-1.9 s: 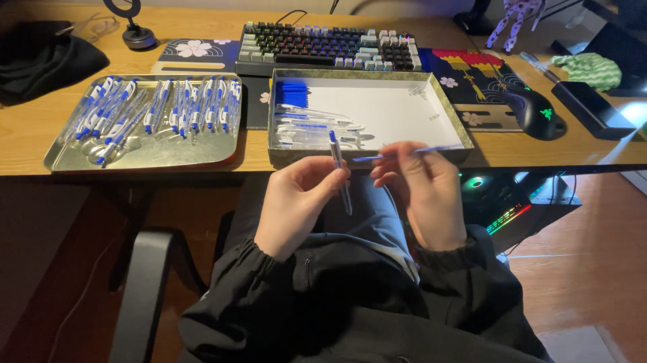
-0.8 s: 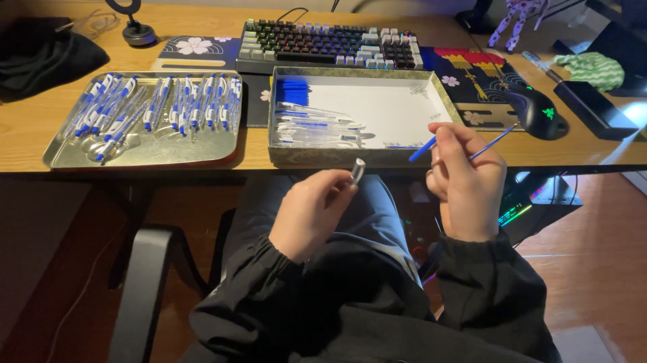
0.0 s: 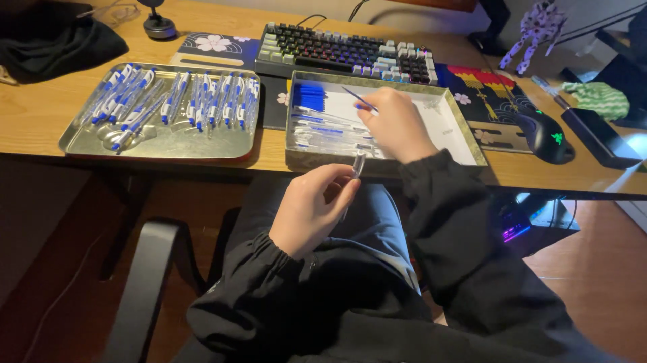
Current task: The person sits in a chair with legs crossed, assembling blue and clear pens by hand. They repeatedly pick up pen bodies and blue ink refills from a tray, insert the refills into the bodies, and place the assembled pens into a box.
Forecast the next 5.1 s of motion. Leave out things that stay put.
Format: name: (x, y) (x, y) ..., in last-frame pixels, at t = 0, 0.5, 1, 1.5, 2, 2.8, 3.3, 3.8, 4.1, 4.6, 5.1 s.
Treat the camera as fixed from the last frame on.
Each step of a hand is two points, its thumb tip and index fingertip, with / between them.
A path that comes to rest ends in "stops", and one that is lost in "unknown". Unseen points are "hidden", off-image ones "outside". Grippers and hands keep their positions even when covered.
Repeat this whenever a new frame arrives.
blue ink refill: (364, 102) (368, 117) (394, 160) (427, 132) (498, 47) (401, 88) (367, 102) (385, 93) (381, 92) (426, 76) (407, 97)
clear pen with white clip: (356, 173) (335, 173) (331, 153) (379, 126) (424, 55) (331, 133) stops
blue pen plunger: (362, 107) (313, 108) (313, 108) (313, 108) (313, 108) hidden hidden hidden hidden hidden hidden
blue ink refill: hidden hidden hidden (370, 144) (367, 143) (350, 133) (330, 127) (334, 130) (338, 136) (344, 134) (357, 134)
small metal spring: hidden hidden hidden hidden (383, 113) (361, 102) (336, 94) (342, 99) (348, 105) (414, 97) hidden
left hand: (354, 185)/(356, 175) (336, 174)/(337, 141) (315, 151)/(298, 121) (353, 177)/(354, 174) (350, 184)/(353, 183) (337, 175)/(340, 173) (325, 169)/(327, 169) (329, 172)/(331, 172) (332, 174)/(333, 174) (332, 175)/(333, 177) (328, 170)/(333, 171)
right hand: (361, 111)/(359, 106) (343, 124)/(333, 124) (356, 175)/(343, 158) (374, 130)/(372, 124) (437, 38)/(425, 30) (359, 121)/(356, 108) (355, 114)/(336, 99) (346, 100)/(341, 98) (340, 101)/(338, 101) (405, 95)/(414, 90) (367, 106)/(355, 98)

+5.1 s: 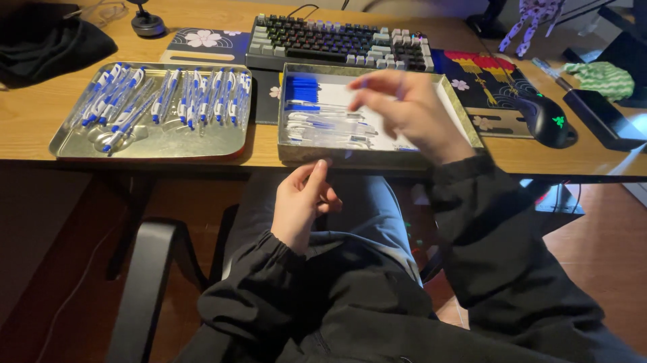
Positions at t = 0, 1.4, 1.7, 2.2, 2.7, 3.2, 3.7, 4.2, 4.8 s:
blue ink refill: (401, 86) (430, 119) (430, 119) (439, 100) (451, 93) (478, 108) (491, 154) (411, 175) (394, 171)
clear pen with white clip: (205, 97) (205, 97) (205, 97) (205, 97) (208, 94) (251, 76) (424, 167) (382, 180) (356, 187)
blue pen plunger: hidden hidden hidden hidden hidden hidden (471, 147) (392, 172) (338, 147)
blue ink refill: (351, 126) (424, 149) stops
left hand: (324, 164)/(330, 164) (305, 159)/(317, 155) (202, 118)/(212, 119) (204, 123)/(180, 120) (209, 119)/(192, 146) (216, 112)/(212, 107) (381, 195)/(381, 176) (371, 189)/(373, 179) (354, 175)/(350, 166)
right hand: (361, 96)/(348, 89) (420, 128)/(428, 148) (421, 128)/(428, 150) (423, 104)/(421, 133) (434, 101)/(411, 122) (454, 117)/(452, 150) (446, 147)/(441, 149) (374, 182)/(369, 172) (373, 166)/(360, 171)

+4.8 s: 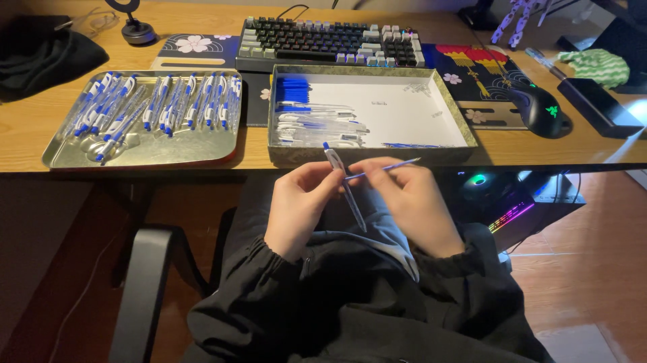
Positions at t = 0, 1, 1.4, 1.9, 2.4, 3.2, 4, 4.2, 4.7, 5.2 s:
blue ink refill: (382, 168) (363, 176) (379, 168) (413, 152) (403, 167) hidden (333, 79) (341, 111) (400, 84) (428, 28)
clear pen with white clip: (345, 186) (329, 171) (333, 170) (344, 180) (357, 175) (358, 185) (325, 177) (318, 173) (331, 119) (366, 58)
blue pen plunger: (327, 146) (294, 135) (310, 134) (336, 146) (362, 163) (366, 104) (289, 104) stops
blue ink refill: hidden hidden hidden hidden hidden hidden hidden hidden (329, 121) (339, 133)
left hand: (344, 173)/(341, 165) (320, 156)/(321, 150) (335, 161)/(331, 150) (350, 177)/(348, 166) (358, 190)/(356, 178) (355, 200)/(357, 197) (326, 180)/(328, 158) (313, 166)/(305, 132) (296, 150)/(301, 148) (324, 172)/(333, 172)
right hand: (361, 164)/(348, 169) (354, 173)/(338, 165) (367, 162)/(348, 163) (411, 141)/(384, 146) (354, 170)/(359, 158) (357, 79)/(356, 75) (313, 90)/(308, 92) (318, 125)/(308, 130) (346, 103)/(341, 92) (370, 41)/(364, 41)

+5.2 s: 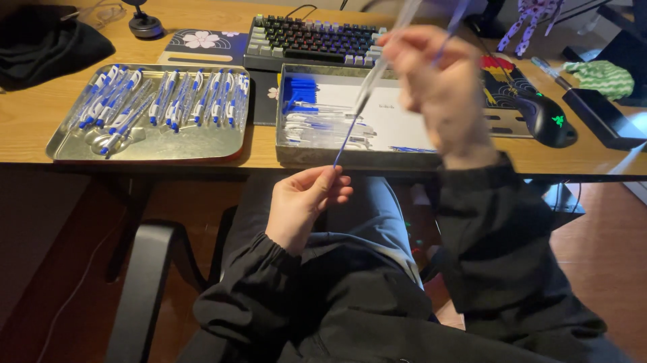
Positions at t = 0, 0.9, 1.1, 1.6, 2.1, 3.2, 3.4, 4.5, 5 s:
blue ink refill: (450, 30) (338, 113) (336, 105) (373, 77) (423, 61) (447, 117) (445, 111) (473, 146) (460, 149)
clear pen with white clip: (385, 58) (325, 135) stops
blue ink refill: (350, 133) (311, 118) (311, 118) (321, 122) (340, 127) (431, 146) stops
left hand: (333, 172)/(342, 173) (308, 161)/(315, 158) (308, 160)/(316, 158) (313, 161)/(319, 159) (324, 168)/(331, 169) (318, 166)/(330, 167) (318, 165)/(330, 168) (214, 138)/(209, 133) (229, 131)/(215, 131)
right hand: (390, 42)/(382, 42) (323, 136)/(322, 124) (320, 122)/(319, 116) (330, 91)/(326, 91) (421, 70)/(421, 81) (426, 132)/(432, 150) (424, 126)/(429, 142) (472, 131)/(442, 137) (456, 135)/(430, 143)

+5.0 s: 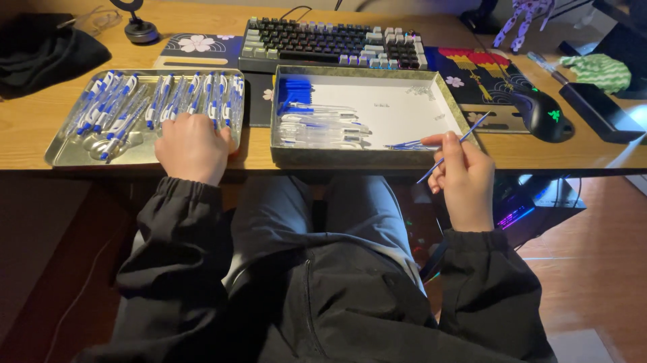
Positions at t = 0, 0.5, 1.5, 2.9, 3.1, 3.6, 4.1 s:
blue ink refill: (453, 148) (450, 149) (465, 149) (379, 175) (384, 174) (380, 183) (388, 177)
clear pen with white clip: (224, 99) (221, 94) (199, 90) (342, 183) (343, 183) (338, 183) (335, 183)
left hand: (224, 135)/(210, 135) (219, 122)/(204, 125) (190, 105)/(182, 105) (332, 163)/(332, 152) (333, 161)/(330, 151) (330, 164)/(325, 153) (336, 167)/(334, 154)
right hand: (448, 134)/(423, 142) (445, 135)/(420, 145) (467, 133)/(441, 139) (365, 169)/(348, 163) (371, 167)/(354, 159) (360, 175)/(345, 174) (365, 170)/(351, 172)

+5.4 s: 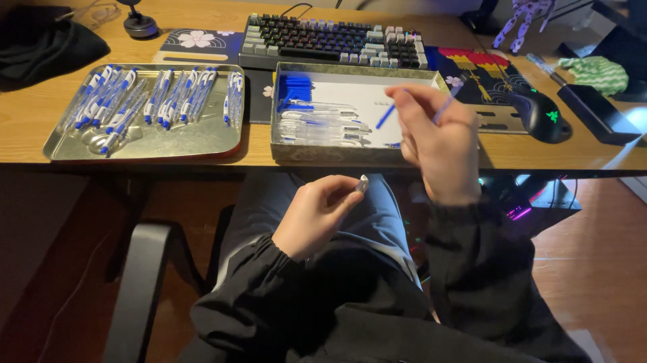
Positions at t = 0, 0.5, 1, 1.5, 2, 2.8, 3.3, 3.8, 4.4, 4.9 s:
blue ink refill: (446, 105) (322, 87) (307, 88) (335, 134) (407, 75) (474, 19) (360, 110) (362, 85) (408, 73) hidden
clear pen with white clip: (362, 185) (347, 177) (342, 173) (323, 162) (344, 114) (399, 24) (326, 132) (317, 132) stops
blue pen plunger: (386, 116) (310, 102) (292, 102) (295, 109) stops
blue ink refill: hidden hidden hidden hidden (339, 119) (341, 129) (315, 120) (313, 121) (337, 134) (327, 126)
left hand: (361, 196)/(364, 188) (347, 187)/(347, 179) (342, 185)/(343, 173) (311, 156)/(299, 131) (315, 157)/(318, 153) (335, 173)/(341, 174) (318, 164)/(325, 164) (315, 165)/(320, 164) (329, 175)/(333, 181) (323, 170)/(334, 173)
right hand: (399, 93)/(387, 93) (317, 105)/(308, 90) (298, 109)/(298, 102) (319, 147)/(315, 156) (353, 98)/(351, 87) (423, 10)/(422, 36) (341, 130)/(341, 117) (340, 104)/(322, 93) (389, 93)/(396, 106) (336, 109)/(349, 135)

